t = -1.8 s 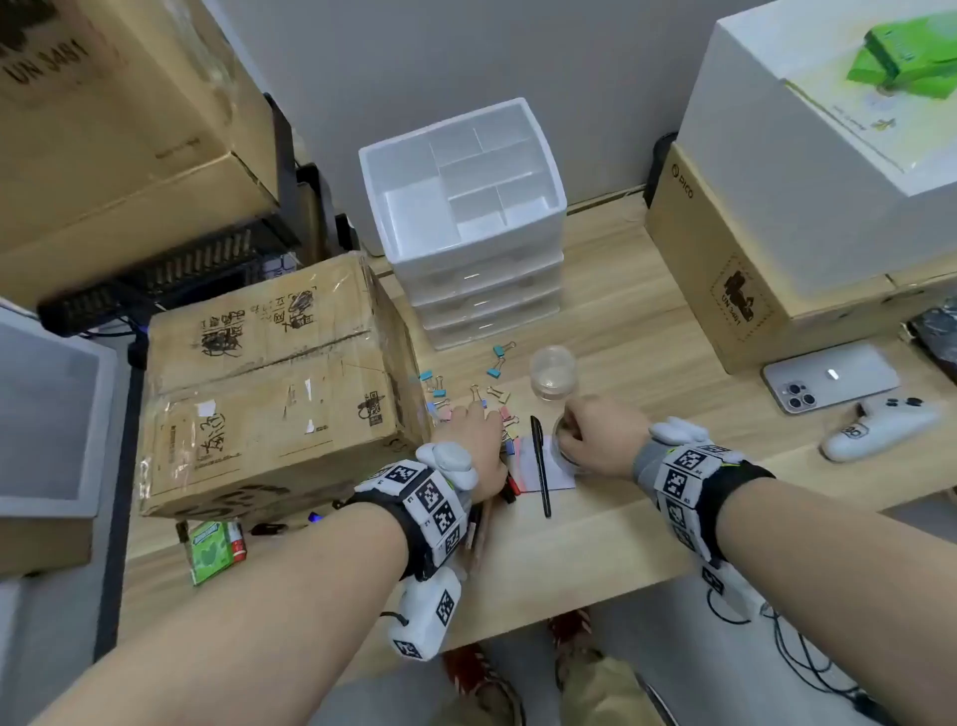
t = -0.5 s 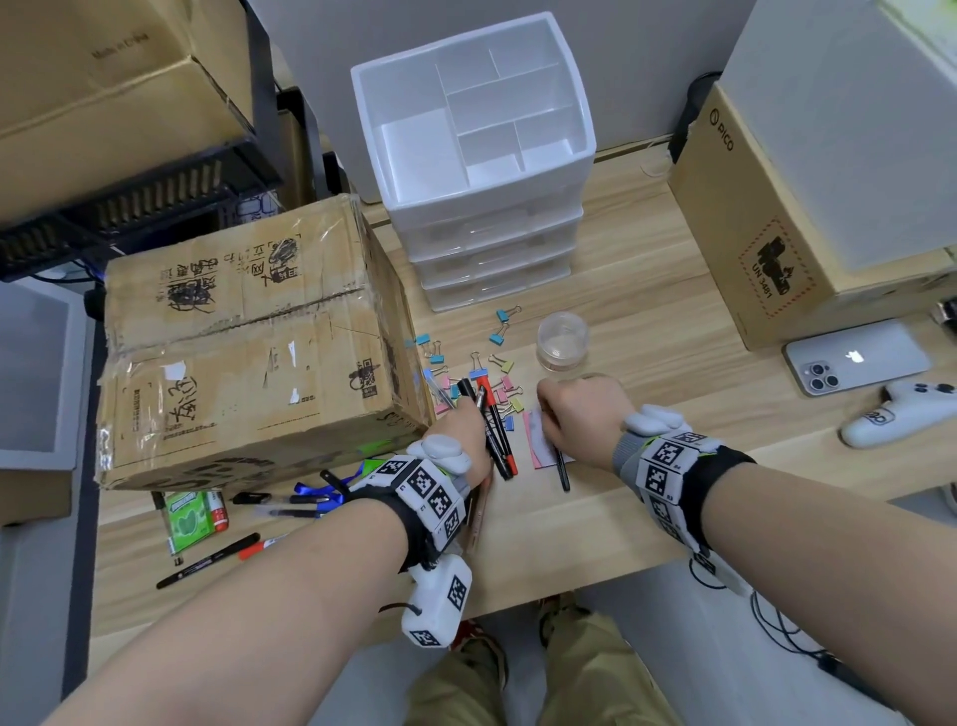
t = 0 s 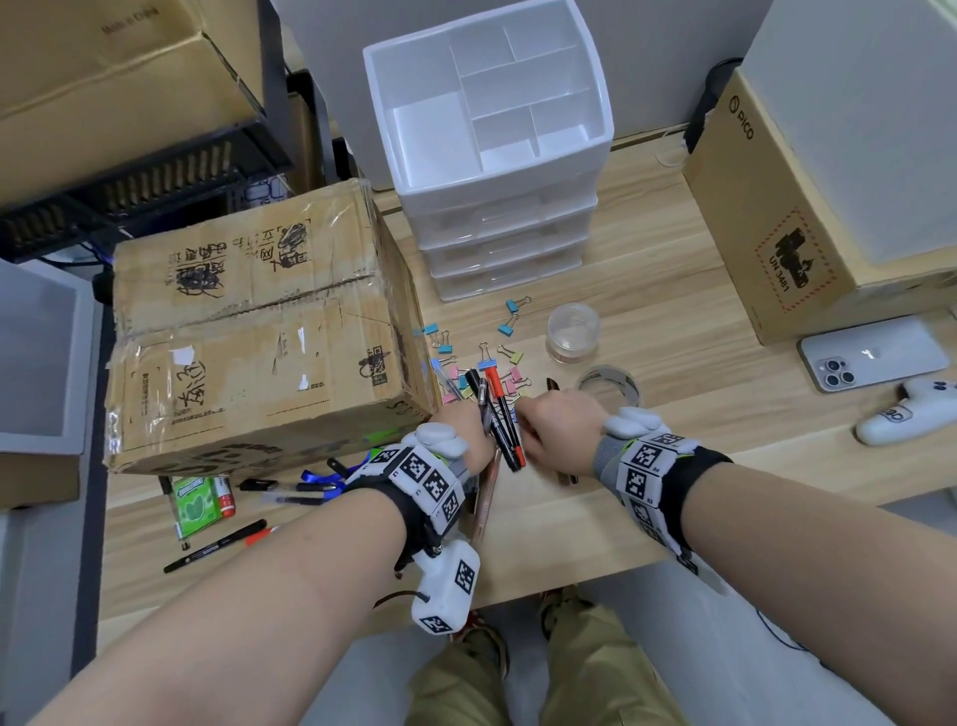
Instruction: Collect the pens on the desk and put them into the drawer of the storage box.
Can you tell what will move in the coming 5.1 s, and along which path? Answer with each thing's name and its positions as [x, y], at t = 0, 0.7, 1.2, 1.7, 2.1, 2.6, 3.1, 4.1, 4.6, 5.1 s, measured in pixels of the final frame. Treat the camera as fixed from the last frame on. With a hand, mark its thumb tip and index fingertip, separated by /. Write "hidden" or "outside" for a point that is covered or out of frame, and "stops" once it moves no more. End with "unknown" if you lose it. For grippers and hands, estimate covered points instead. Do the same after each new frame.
bunch of red and black pens: [499, 419] [478, 394] [470, 419] [472, 422] [480, 427] [459, 436] [436, 468] [460, 481] [445, 481] [434, 503]
black pen: [553, 388] [553, 388] [553, 388] [553, 388] [553, 388] [553, 388] [538, 393] [492, 386] [505, 406] [498, 435]
clear grey pen: [446, 379] [446, 379] [446, 379] [446, 379] [446, 379] [446, 379] [446, 379] [475, 382] hidden hidden
left hand: [487, 432]/[478, 436] [490, 421]/[477, 425] [474, 452]/[452, 459] [465, 438]/[433, 467] [501, 429]/[483, 439] [467, 445]/[450, 467] [436, 480]/[429, 477] [455, 504]/[438, 509] [434, 507]/[428, 502] [434, 527]/[409, 530]
right hand: [526, 423]/[533, 422] [499, 425]/[502, 413] [488, 440]/[499, 436] [473, 432]/[491, 419] [470, 470]/[485, 481] [470, 475]/[497, 480] [549, 456]/[546, 424] [492, 413]/[501, 406] [512, 433]/[516, 437] [480, 463]/[503, 475]

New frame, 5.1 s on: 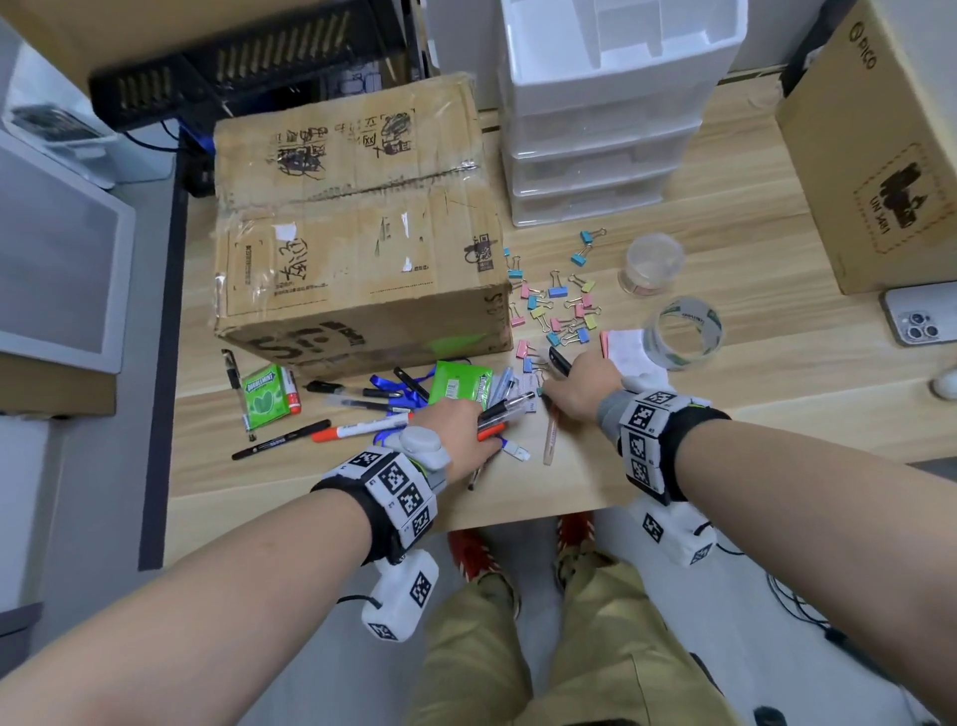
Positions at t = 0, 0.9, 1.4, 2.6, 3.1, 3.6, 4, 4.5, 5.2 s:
bunch of red and black pens: [501, 415] [517, 398] [571, 319] [635, 234] [632, 179] [610, 184] [627, 233] [731, 95] [599, 55]
black pen: [561, 362] [591, 339] [637, 307] [688, 205] [696, 153] [682, 161] [711, 209] [853, 41] hidden
translucent pink pen: [550, 431] [613, 402] hidden hidden hidden hidden hidden hidden hidden
translucent storage box drawer: [604, 130] [604, 130] [604, 130] [604, 130] [604, 130] [604, 130] [632, 144] [621, 139] [590, 148]
left hand: [500, 437]/[475, 438] [523, 433]/[496, 431] [604, 342]/[575, 348] [642, 282]/[641, 269] [618, 198]/[597, 207] [535, 82]/[524, 62] [542, 112]/[528, 92] [550, 151]/[547, 74] [553, 164]/[547, 82]
right hand: [547, 383]/[571, 395] [554, 351]/[583, 362] [586, 265]/[573, 303] [617, 209]/[616, 216] [623, 151]/[635, 149] [622, 135]/[627, 139] [637, 188]/[648, 191] [767, 15]/[775, 26] [596, 61]/[609, 55]

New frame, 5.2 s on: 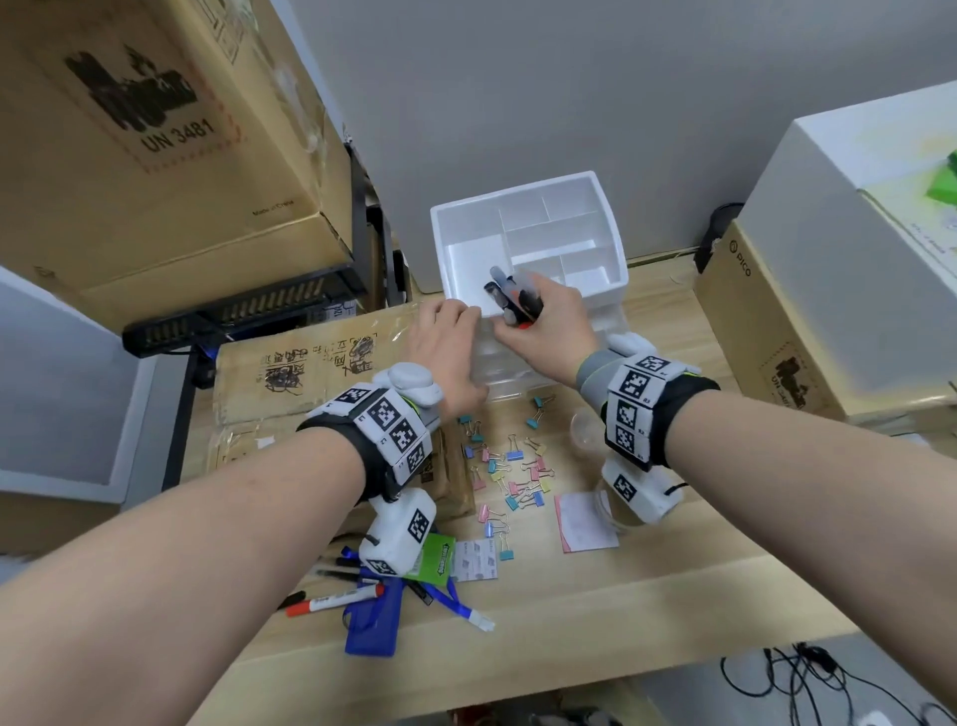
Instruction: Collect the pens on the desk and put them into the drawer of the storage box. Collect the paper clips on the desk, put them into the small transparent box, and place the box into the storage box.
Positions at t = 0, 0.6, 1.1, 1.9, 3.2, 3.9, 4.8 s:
bunch of red and black pens: [516, 299] [525, 352] [568, 316] stops
translucent storage box drawer: [516, 367] [516, 367] [516, 367] [551, 326] [540, 329] stops
left hand: [484, 384]/[476, 321] [494, 384]/[475, 314] [505, 379]/[479, 328] [459, 321]/[481, 312] [456, 318]/[480, 307] [457, 320]/[478, 312] [534, 394]/[537, 358]
right hand: [506, 318]/[515, 315] [503, 366]/[522, 347] [529, 404]/[548, 409] [525, 360]/[537, 350] [540, 343]/[525, 347] [536, 338]/[521, 340] [574, 454]/[588, 408]

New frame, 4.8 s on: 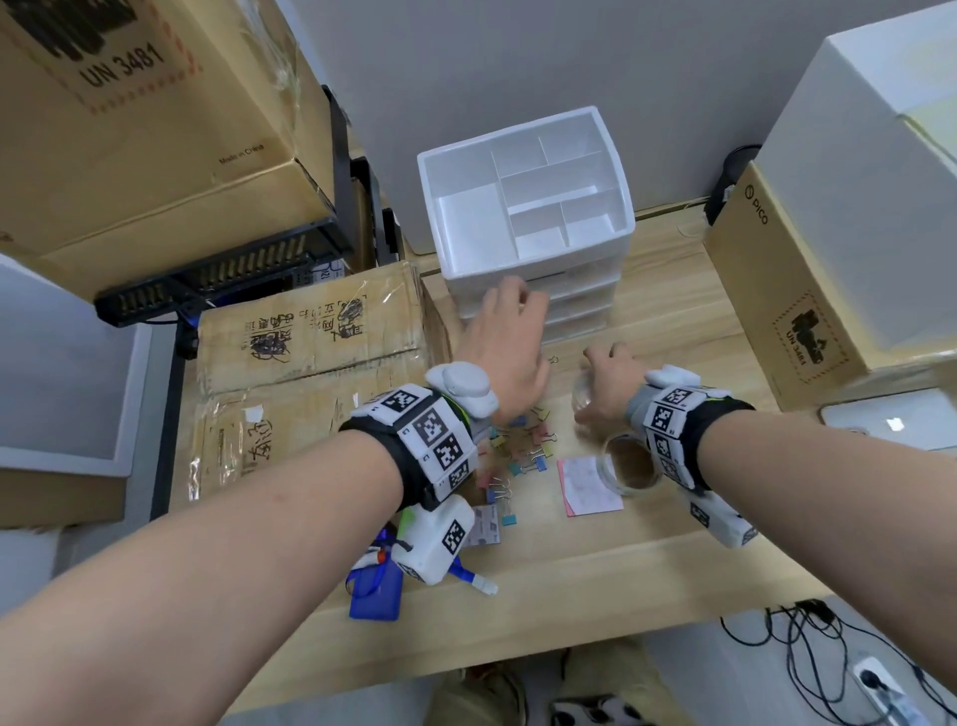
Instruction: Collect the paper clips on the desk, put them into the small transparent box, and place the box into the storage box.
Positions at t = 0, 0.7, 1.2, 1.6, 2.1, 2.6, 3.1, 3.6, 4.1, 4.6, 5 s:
small round transparent box: [588, 395] [562, 413] [553, 428] [554, 440] [550, 449] [548, 460] [540, 483] [477, 529] [458, 550] [452, 546] [449, 545]
left hand: [535, 353]/[537, 314] [580, 449]/[552, 414] [576, 462]/[535, 420] [580, 471]/[534, 439] [583, 461]/[533, 435] [584, 469]/[538, 438] [568, 510]/[538, 468] [488, 558]/[469, 518] [477, 591]/[454, 536] [468, 584]/[447, 535] [469, 579]/[446, 533]
right hand: [577, 416]/[592, 369] [540, 370]/[561, 419] [532, 395]/[542, 413] [547, 411]/[541, 422] [569, 415]/[571, 421] [575, 510]/[572, 464] [552, 541]/[532, 468] [531, 514]/[506, 488] [509, 524]/[482, 471] [509, 508]/[505, 485] [514, 490]/[504, 473]

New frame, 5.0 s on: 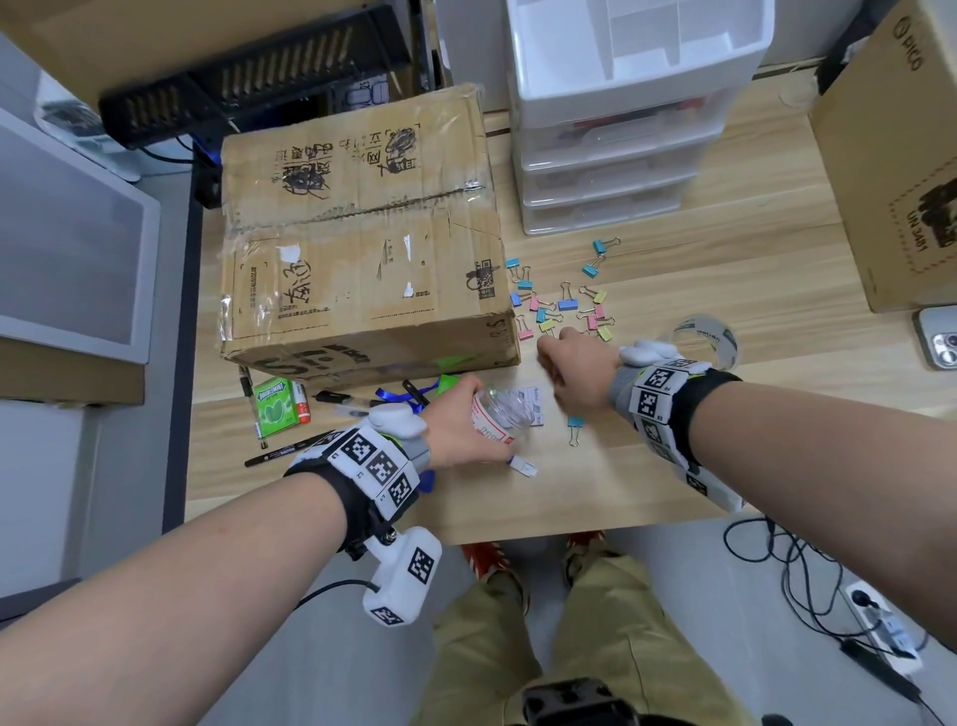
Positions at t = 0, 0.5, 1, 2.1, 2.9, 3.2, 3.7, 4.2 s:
small round transparent box: [501, 413] [511, 410] [515, 406] [504, 422] [522, 413] [526, 404] [528, 397] [546, 404]
left hand: [519, 451]/[492, 408] [522, 446]/[498, 399] [526, 450]/[504, 392] [521, 466]/[493, 408] [542, 450]/[517, 389] [539, 450]/[515, 387] [541, 444]/[520, 382] [554, 445]/[535, 391]
right hand: [561, 377]/[550, 360] [577, 363]/[567, 367] [559, 359]/[543, 349] [591, 424]/[576, 422] [548, 401]/[516, 401] [598, 345]/[586, 325] [583, 357]/[589, 323] [580, 352]/[585, 328]

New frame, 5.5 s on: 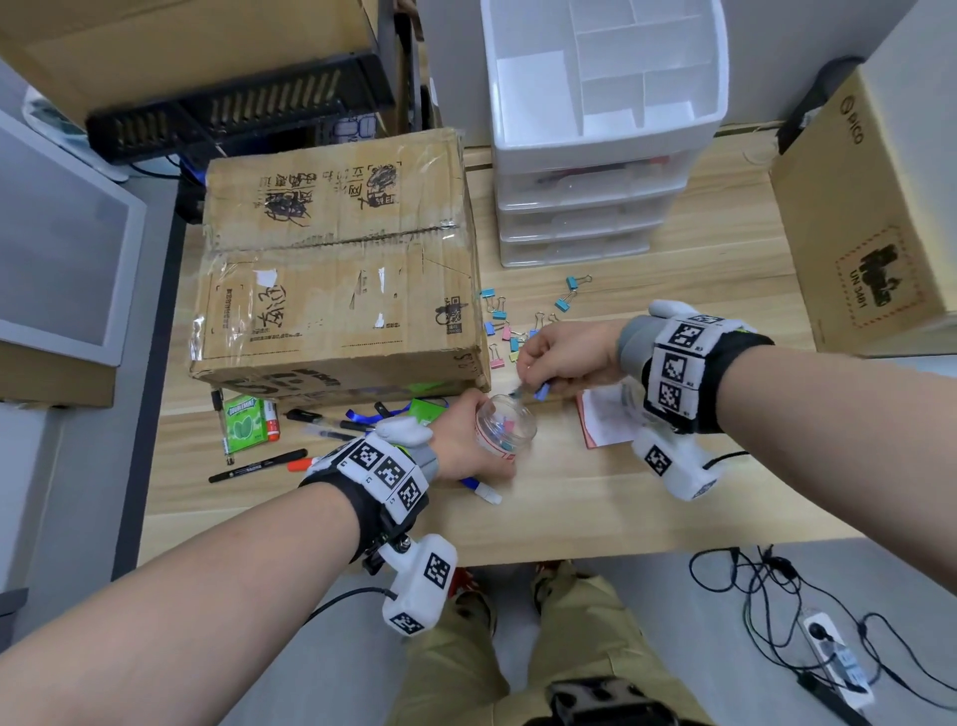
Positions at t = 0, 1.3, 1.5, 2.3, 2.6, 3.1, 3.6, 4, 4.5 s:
small round transparent box: [505, 427] [492, 436] [494, 433] [497, 428] [498, 429] [492, 426] [494, 433] [488, 436] [486, 438]
teal binder clip: [562, 304] [562, 304] [562, 304] [547, 323] [551, 329] hidden hidden hidden hidden
right hand: [532, 393]/[532, 387] [583, 340]/[582, 296] [577, 342]/[569, 294] [560, 352]/[554, 318] [553, 343]/[544, 331] [561, 358]/[552, 347] [569, 363]/[552, 359] [571, 376]/[560, 373] [566, 375]/[559, 370]

